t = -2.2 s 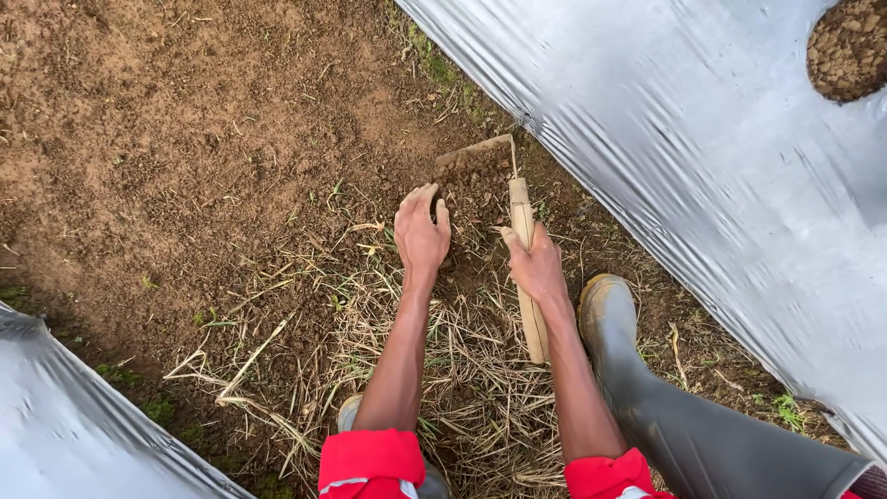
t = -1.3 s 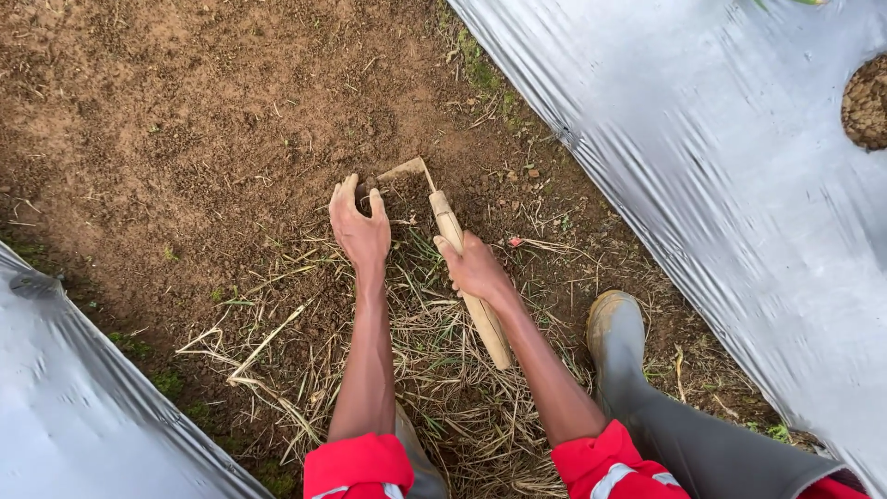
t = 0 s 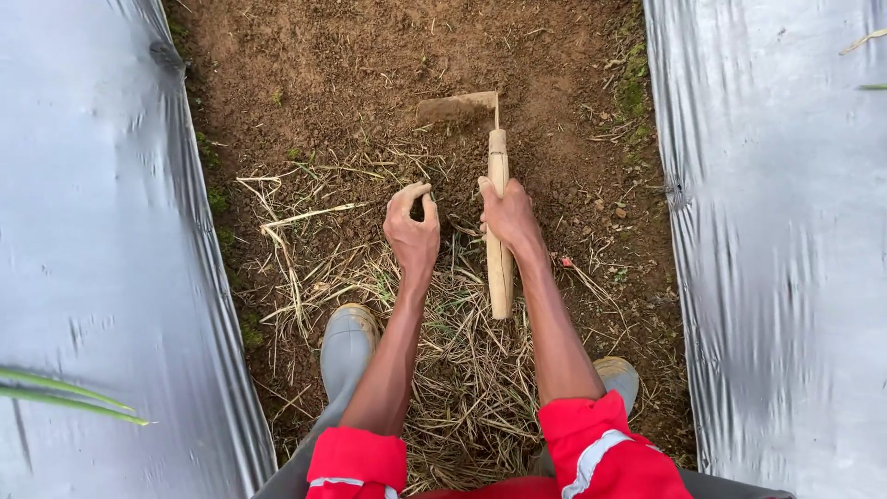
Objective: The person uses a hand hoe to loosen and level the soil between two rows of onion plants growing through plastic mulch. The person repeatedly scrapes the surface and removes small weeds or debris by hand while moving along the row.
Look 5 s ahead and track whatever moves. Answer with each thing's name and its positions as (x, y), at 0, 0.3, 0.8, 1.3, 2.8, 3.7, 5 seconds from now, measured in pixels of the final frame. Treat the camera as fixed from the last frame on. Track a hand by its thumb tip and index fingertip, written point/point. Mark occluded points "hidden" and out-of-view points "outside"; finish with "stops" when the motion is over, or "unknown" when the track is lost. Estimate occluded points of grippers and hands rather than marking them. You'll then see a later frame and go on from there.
hand hoe with wooden handle: (498, 169) (499, 203) (495, 167) (464, 185) (463, 165) (467, 156) (473, 166)
left hand: (424, 198)/(428, 187) (414, 170)/(406, 145) (421, 181)/(419, 173) (419, 184)/(419, 181) (432, 209)/(432, 205) (433, 217)/(435, 208) (407, 212)/(402, 187)
right hand: (488, 187)/(497, 195) (493, 216)/(498, 223) (480, 173)/(475, 191) (452, 198)/(462, 204) (457, 179)/(454, 195) (466, 174)/(466, 184) (460, 179)/(463, 189)

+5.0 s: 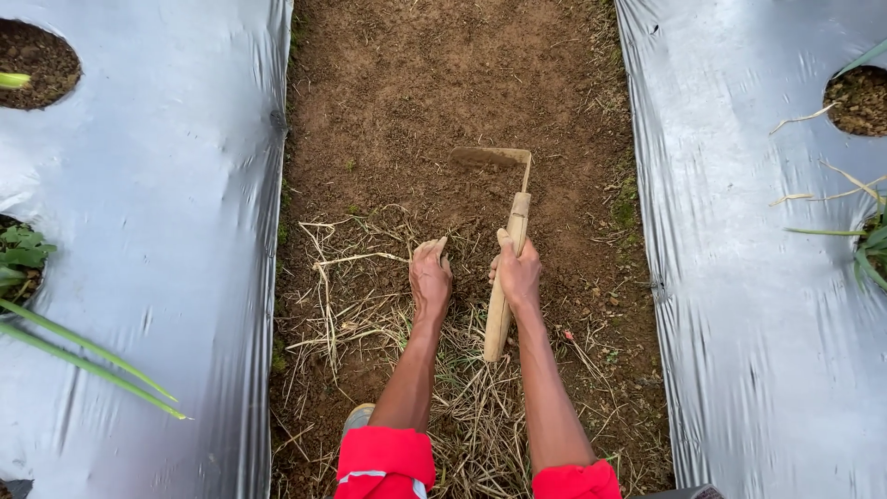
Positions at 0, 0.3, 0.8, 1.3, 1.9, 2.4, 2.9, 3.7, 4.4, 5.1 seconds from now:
hand hoe with wooden handle: (516, 229) (491, 248) (487, 240) (479, 255) (481, 296) (523, 262) (512, 267) (535, 266) (495, 263) (485, 278)
left hand: (444, 261)/(444, 239) (443, 264)/(446, 244) (446, 269)/(449, 251) (446, 272)/(450, 254) (433, 237)/(432, 225) (448, 262)/(447, 256) (450, 271)/(449, 264) (459, 265)/(463, 248) (462, 273)/(467, 257) (443, 270)/(443, 255)
right hand: (506, 235)/(502, 246) (480, 253)/(482, 267) (475, 248)/(477, 259) (476, 265)/(479, 276) (467, 307)/(474, 319) (509, 267)/(510, 282) (501, 273)/(503, 283) (522, 271)/(523, 281) (480, 271)/(483, 280) (472, 291)/(480, 302)

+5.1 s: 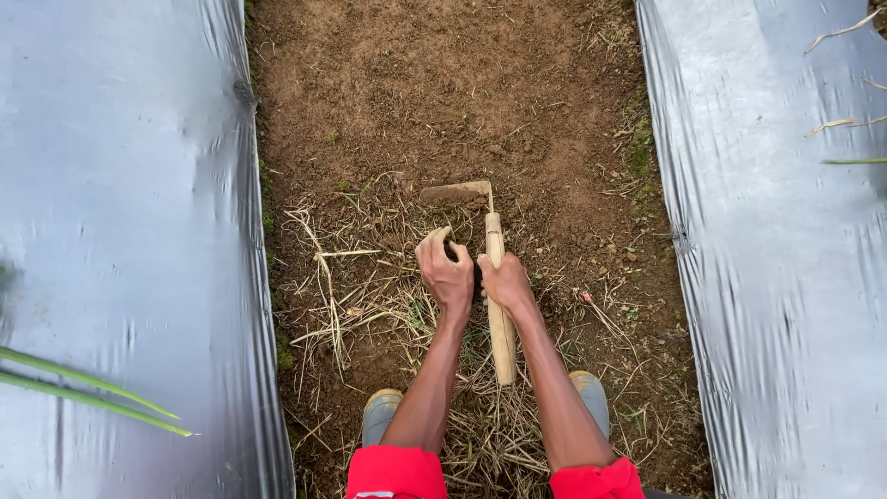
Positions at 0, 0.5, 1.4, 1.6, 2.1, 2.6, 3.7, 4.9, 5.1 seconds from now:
hand hoe with wooden handle: (495, 248) (496, 246) (499, 231) (489, 246) (497, 233) (485, 255) (523, 218) (456, 233) (455, 203)
left hand: (449, 245)/(447, 230) (444, 229)/(431, 228) (439, 237)/(441, 237) (435, 244)/(436, 244) (442, 242)/(443, 243) (437, 248)/(438, 249) (461, 244)/(457, 240) (389, 242)/(393, 232) (383, 250)/(387, 240)
right hand: (483, 264)/(492, 275) (485, 258)/(492, 268) (491, 242)/(494, 246) (476, 257)/(486, 264) (484, 244)/(492, 253) (473, 267)/(482, 276) (507, 226)/(504, 234) (445, 244)/(458, 252) (445, 214)/(452, 222)

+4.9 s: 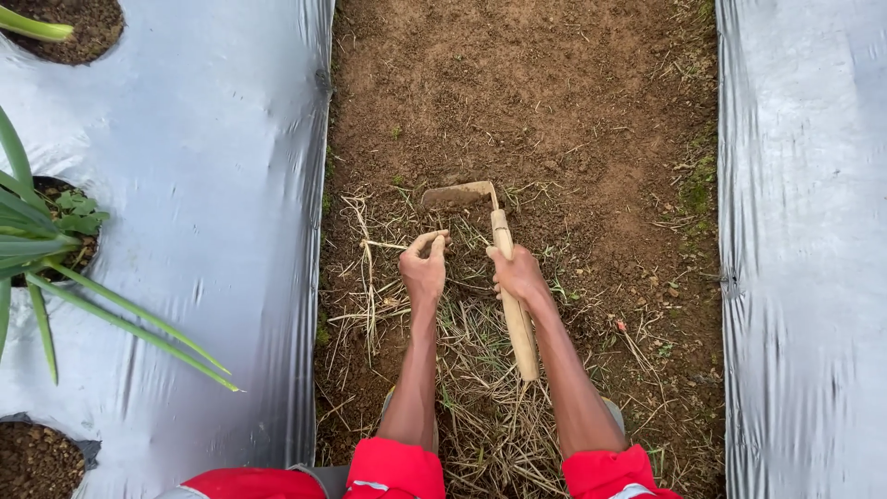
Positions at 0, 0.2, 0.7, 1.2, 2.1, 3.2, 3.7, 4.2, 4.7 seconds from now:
hand hoe with wooden handle: (504, 243) (509, 214) (466, 199) (456, 241) (438, 284) (447, 170) (483, 271) (566, 227) (542, 291)
left hand: (440, 241)/(445, 233) (433, 248)/(438, 239) (415, 254)/(419, 246) (391, 236)/(383, 225) (375, 241)/(341, 240) (386, 243)/(377, 239) (388, 234)/(338, 228) (478, 245)/(465, 223) (482, 231)/(473, 206)
right hand: (492, 252)/(502, 261) (499, 223)/(503, 232) (454, 206)/(462, 215) (440, 251)/(457, 256) (425, 303)/(438, 298) (433, 179)/(447, 187) (471, 285)/(485, 288) (554, 231)/(552, 243) (529, 304)/(534, 310)

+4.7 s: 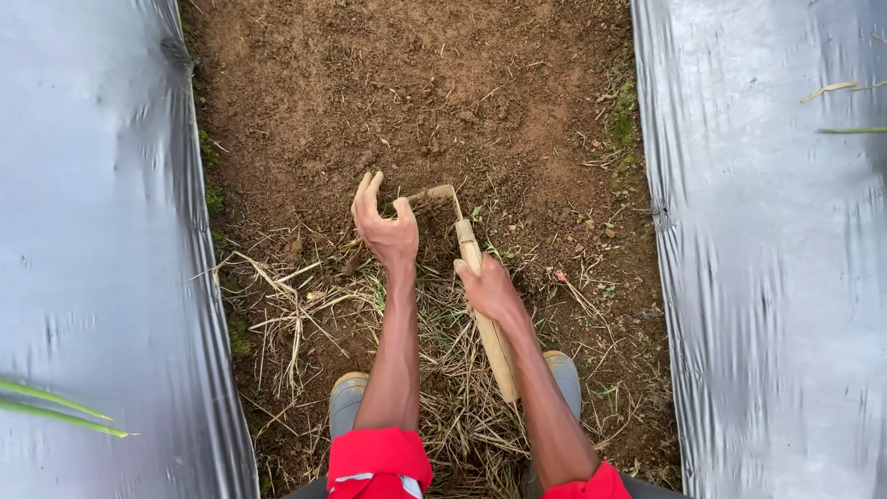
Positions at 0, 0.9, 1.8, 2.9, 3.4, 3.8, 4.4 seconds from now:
hand hoe with wooden handle: (471, 255) (495, 196) (526, 287) (557, 272) (548, 265) (564, 288) (609, 222)
left hand: (396, 201)/(380, 175) (419, 226)/(425, 215) (449, 193)/(444, 181) (491, 187)/(486, 169) (496, 209)/(495, 186) (483, 192)/(498, 195) (494, 214)/(492, 215)
right hand: (459, 271)/(467, 276) (486, 204)/(493, 212) (509, 296)/(517, 302) (554, 277)/(555, 285) (535, 266)/(537, 279) (557, 295)/(552, 301) (600, 226)/(583, 232)

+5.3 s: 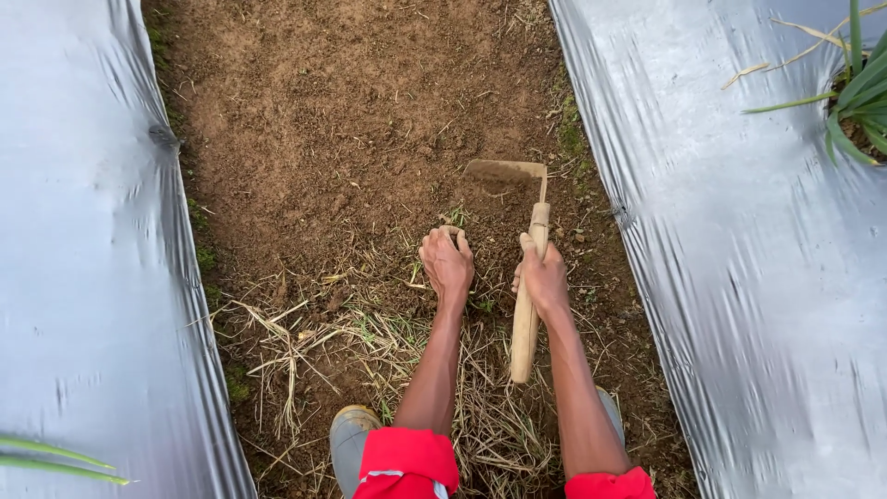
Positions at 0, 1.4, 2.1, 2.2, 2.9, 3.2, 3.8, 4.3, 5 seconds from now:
hand hoe with wooden handle: (536, 237) (537, 240) (531, 250) (541, 241) (522, 264) (536, 294) (557, 301) (594, 317) (564, 340)
left hand: (457, 235)/(458, 238) (459, 238)/(460, 226) (461, 243)/(465, 235) (462, 244)/(467, 238) (464, 255)/(467, 250) (456, 229)/(448, 212) (490, 244)/(485, 245) (529, 267)/(527, 251) (496, 227)/(496, 210)
right hand: (529, 242)/(525, 253) (524, 247)/(527, 253) (520, 260)/(524, 265) (531, 253)/(534, 258) (510, 274)/(520, 281) (524, 310)/(533, 305) (543, 303)/(543, 317) (582, 321)/(585, 326) (552, 341)/(552, 349)

